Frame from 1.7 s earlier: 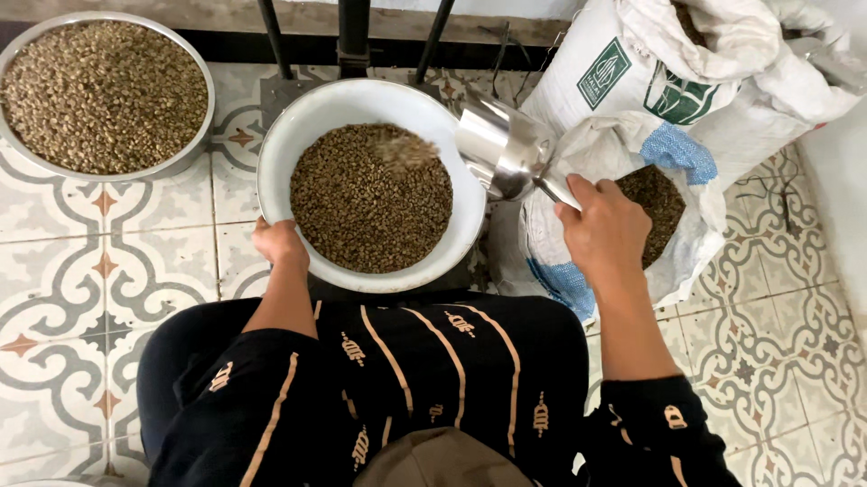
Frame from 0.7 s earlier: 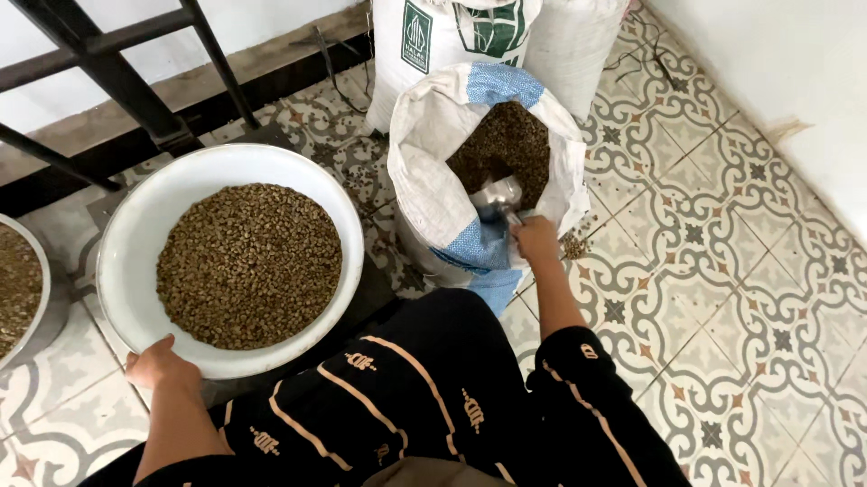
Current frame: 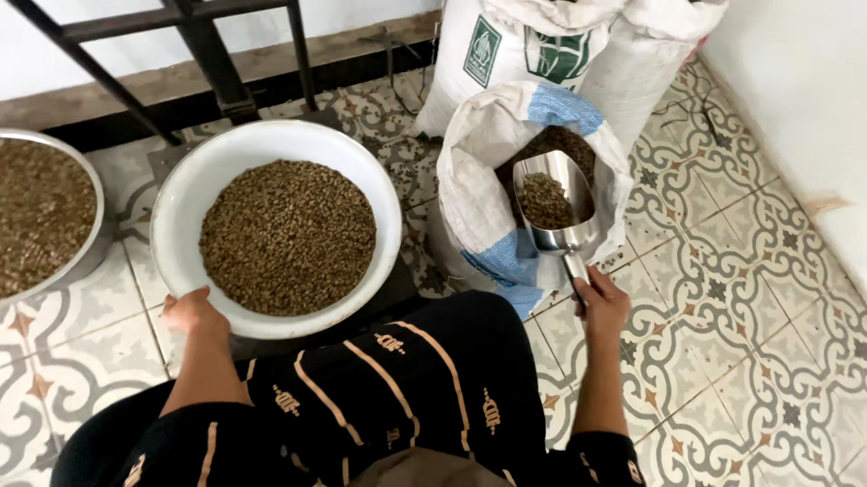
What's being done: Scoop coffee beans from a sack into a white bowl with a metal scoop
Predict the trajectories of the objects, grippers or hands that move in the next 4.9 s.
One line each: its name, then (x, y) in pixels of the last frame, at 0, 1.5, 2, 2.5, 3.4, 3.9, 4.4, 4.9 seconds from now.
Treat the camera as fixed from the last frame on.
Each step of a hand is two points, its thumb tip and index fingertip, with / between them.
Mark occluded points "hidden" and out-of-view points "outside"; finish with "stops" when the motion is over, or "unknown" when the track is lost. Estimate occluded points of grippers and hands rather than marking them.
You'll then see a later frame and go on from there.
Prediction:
metal scoop: (557, 210) (571, 216) (536, 221) (568, 206) (325, 173) (455, 153) (563, 236) (529, 214)
left hand: (210, 285)/(176, 288) (200, 293)/(189, 284) (207, 334)/(187, 292) (199, 297)/(164, 301) (217, 282)/(192, 279) (214, 284)/(188, 283) (216, 319)/(192, 292) (211, 325)/(187, 291)
right hand: (575, 279)/(586, 266) (622, 255)/(634, 265) (542, 251)/(543, 254) (586, 277)/(596, 266) (393, 211)/(400, 182) (512, 229)/(528, 200) (594, 263)/(598, 271) (535, 248)/(536, 247)

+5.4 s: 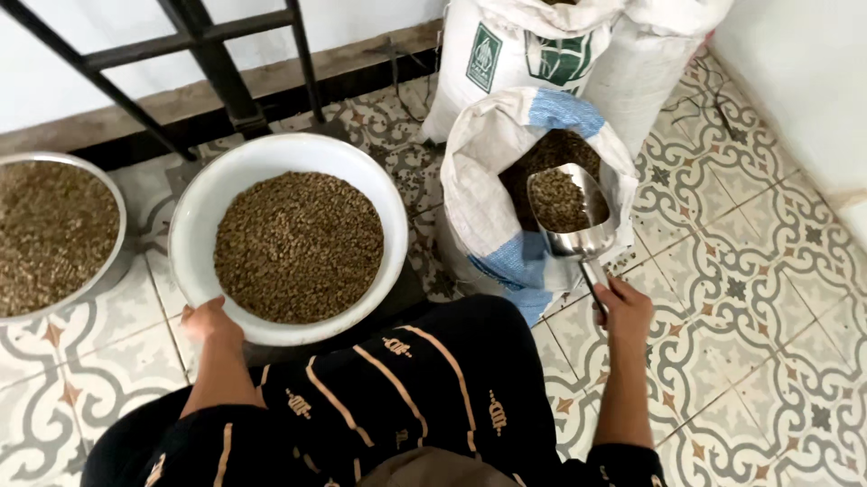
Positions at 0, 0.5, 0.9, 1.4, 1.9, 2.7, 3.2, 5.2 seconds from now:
metal scoop: (572, 216) (422, 236) (316, 226) (512, 177) (582, 220) (560, 206) (445, 225) (551, 206)
left hand: (239, 291)/(195, 294) (234, 288)/(206, 289) (229, 287)/(207, 286) (233, 289)/(203, 293) (221, 306)/(199, 298) (220, 291)/(193, 296) (231, 283)/(197, 288) (208, 305)/(193, 294)
right hand: (595, 285)/(603, 276) (499, 274)/(503, 249) (384, 253)/(386, 224) (557, 253)/(574, 235) (606, 239)/(608, 244) (578, 275)/(584, 266) (517, 266)/(520, 246) (558, 263)/(558, 262)

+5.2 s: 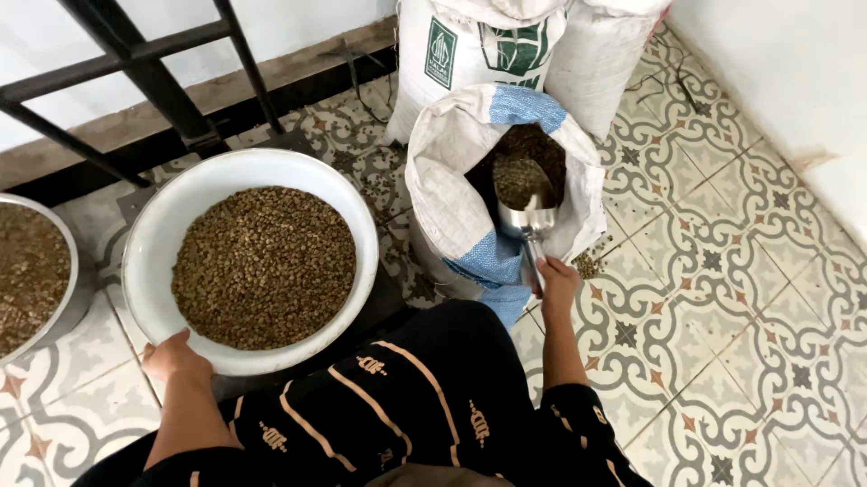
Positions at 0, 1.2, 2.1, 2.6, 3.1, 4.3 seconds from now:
metal scoop: (526, 203) (344, 203) (539, 225) (512, 210) (531, 201) (419, 174)
left hand: (185, 338)/(168, 329) (204, 316)/(178, 318) (163, 345)/(184, 330) (204, 367)/(181, 335) (195, 314)/(155, 334) (193, 319)/(180, 319)
right hand: (538, 260)/(538, 258) (398, 228)/(407, 206) (574, 245)/(582, 253) (523, 240)/(525, 249) (557, 263)/(562, 258) (483, 244)/(489, 220)

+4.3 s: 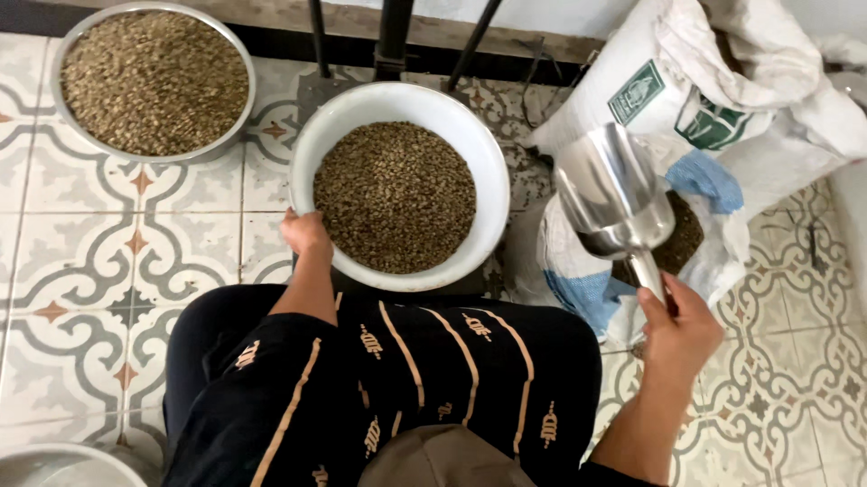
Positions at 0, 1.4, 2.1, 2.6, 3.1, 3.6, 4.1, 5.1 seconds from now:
metal scoop: (615, 200) (677, 271) (480, 158) (623, 196) (657, 285) (618, 263) (679, 266) (508, 148)
left hand: (317, 214)/(305, 208) (314, 212)/(276, 206) (321, 213)/(305, 203) (319, 211)/(308, 209) (301, 252)/(289, 219) (299, 243)/(293, 221) (319, 206)/(281, 200) (323, 210)/(301, 200)
right hand: (641, 290)/(658, 273) (681, 347)/(689, 342) (528, 215)/(543, 189) (665, 271)/(684, 255) (680, 314)/(683, 322) (610, 289)/(614, 300) (670, 329)/(664, 333) (557, 207)/(576, 178)

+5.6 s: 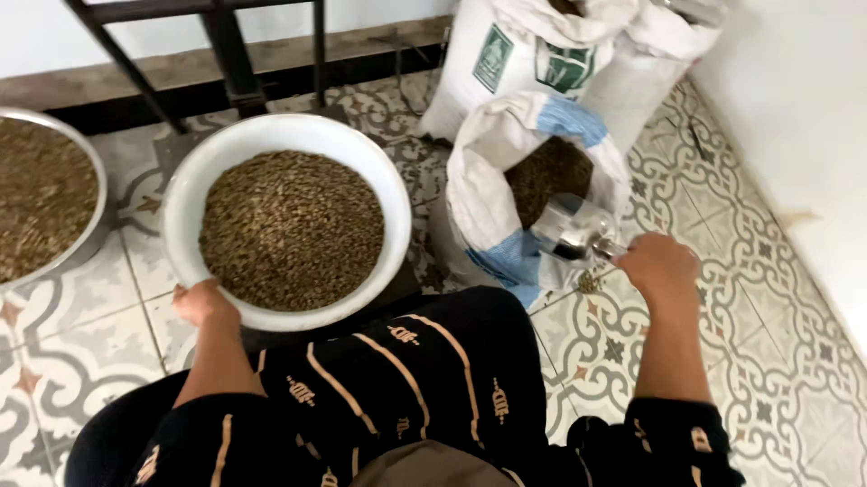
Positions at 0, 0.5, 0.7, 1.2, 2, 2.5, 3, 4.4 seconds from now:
metal scoop: (576, 230) (531, 221) (550, 207) (574, 215) (339, 206) (544, 178) (556, 226) (412, 182)
left hand: (214, 282)/(200, 278) (212, 282)/(187, 279) (215, 282)/(184, 278) (217, 269)/(171, 284) (221, 271)/(198, 268) (219, 277)/(203, 275) (223, 309)/(199, 289) (229, 270)/(202, 269)
right hand: (620, 259)/(629, 264) (539, 253)/(542, 255) (549, 253)/(549, 268) (604, 284)/(609, 274) (406, 236)/(404, 204) (601, 243)/(611, 218) (568, 240)/(573, 254) (469, 215)/(475, 192)

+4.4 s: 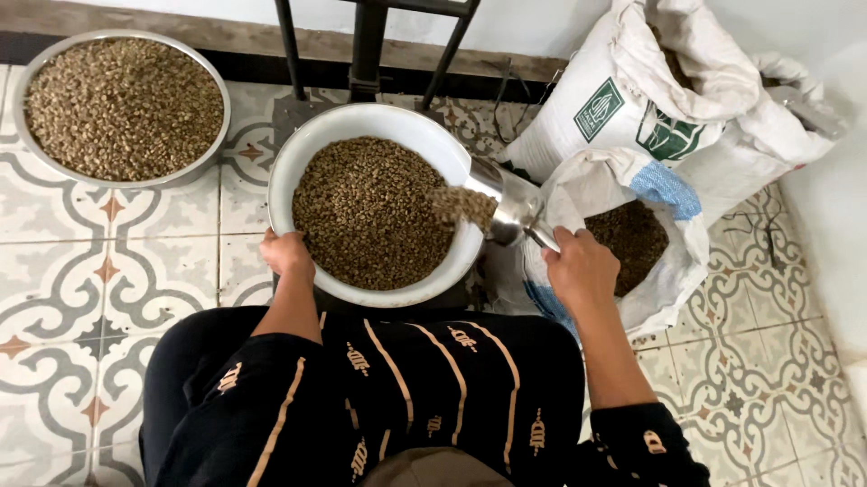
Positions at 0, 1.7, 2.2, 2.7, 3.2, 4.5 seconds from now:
metal scoop: (501, 204) (630, 290) (504, 250) (421, 189) (633, 239) (626, 275)
left hand: (299, 232)/(276, 224) (287, 237)/(261, 227) (295, 232)/(266, 224) (295, 230)/(272, 221) (290, 233)/(277, 228) (294, 231)/(253, 226)
right hand: (546, 250)/(557, 232) (634, 360)/(639, 354) (555, 299)/(560, 279) (474, 232)/(478, 206) (649, 317)/(664, 307) (646, 350)/(650, 340)

